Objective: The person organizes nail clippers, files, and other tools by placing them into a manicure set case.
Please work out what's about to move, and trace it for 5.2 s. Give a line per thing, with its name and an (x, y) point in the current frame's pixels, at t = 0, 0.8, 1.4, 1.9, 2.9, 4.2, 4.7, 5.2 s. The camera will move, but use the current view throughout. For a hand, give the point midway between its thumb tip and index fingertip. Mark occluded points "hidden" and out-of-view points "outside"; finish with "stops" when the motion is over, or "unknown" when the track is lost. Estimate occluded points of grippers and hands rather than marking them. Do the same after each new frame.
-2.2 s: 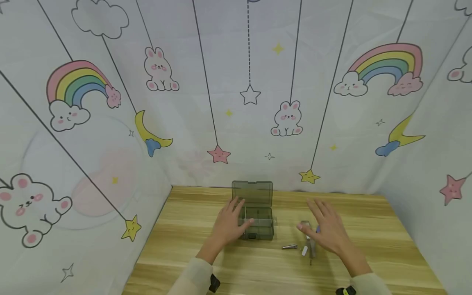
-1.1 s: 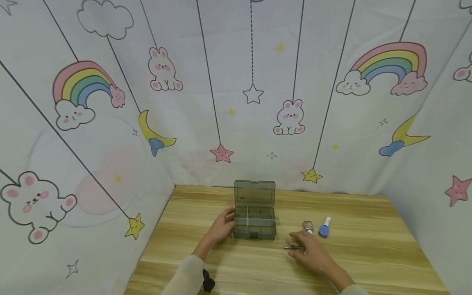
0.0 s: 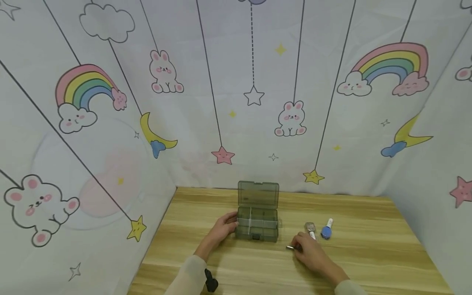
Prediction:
silver nail clipper: (292, 247) (270, 228) (248, 221) (242, 222) (244, 229) stops
right hand: (288, 247) (265, 227) (246, 221) (239, 223) (253, 224) (322, 225) (321, 226) (322, 229)

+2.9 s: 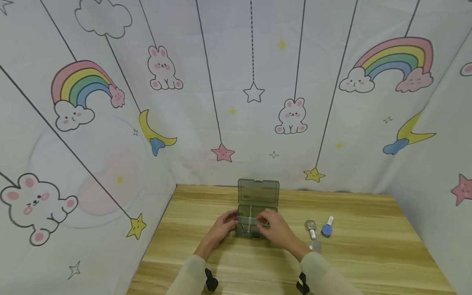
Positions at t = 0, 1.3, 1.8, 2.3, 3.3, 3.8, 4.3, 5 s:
blue bottle with white cap: (327, 229) (326, 229) (327, 226) (328, 227) (320, 224) (295, 221) (273, 213) (266, 222)
right hand: (253, 222) (323, 223) (321, 224) (322, 227) (315, 225) (290, 221) (270, 214) (262, 223)

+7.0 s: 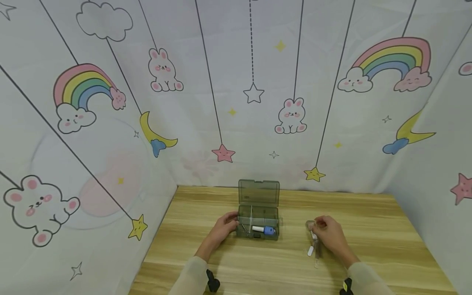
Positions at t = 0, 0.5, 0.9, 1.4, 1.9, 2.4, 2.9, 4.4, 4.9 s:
clear nail polish bottle with white cap: (311, 227) (312, 227) (312, 226) (312, 226) (307, 224) (293, 221) (279, 222) (261, 228) (259, 228)
right hand: (307, 222) (306, 225) (305, 225) (306, 226) (300, 223) (287, 220) (273, 221) (257, 223) (273, 221)

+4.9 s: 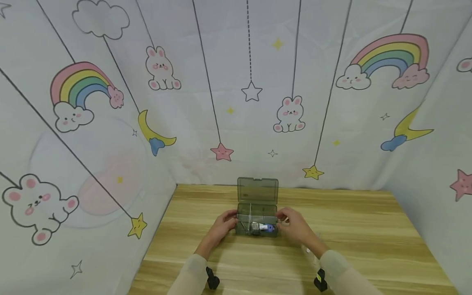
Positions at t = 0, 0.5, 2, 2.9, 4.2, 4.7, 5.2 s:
right hand: (271, 218) (291, 229) (295, 244) (295, 244) (263, 214) (247, 206) (244, 204)

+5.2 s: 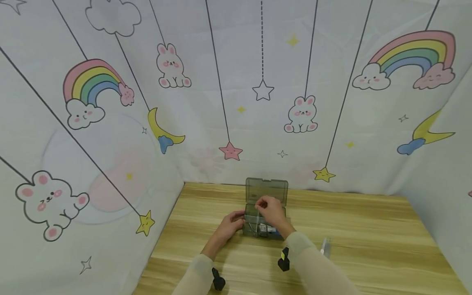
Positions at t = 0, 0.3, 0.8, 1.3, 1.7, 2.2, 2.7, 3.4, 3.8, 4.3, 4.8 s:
small white nail file: (322, 252) (322, 252) (322, 252) (322, 252) (322, 252) (322, 252) (322, 252) (312, 250) (309, 248) (309, 247) (299, 229)
right hand: (251, 205) (248, 207) (250, 208) (264, 211) (280, 219) (305, 232) (315, 246) (308, 247) (306, 246) (305, 246) (296, 228)

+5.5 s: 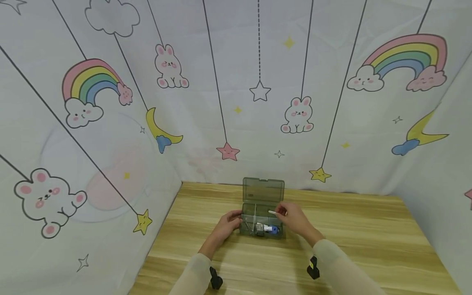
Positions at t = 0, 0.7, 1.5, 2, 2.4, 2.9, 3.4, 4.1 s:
small white nail file: (274, 212) (265, 212) (261, 220) stops
right hand: (271, 213) (263, 212) (279, 213) (298, 228) (310, 244) (314, 252) (309, 252) (307, 252)

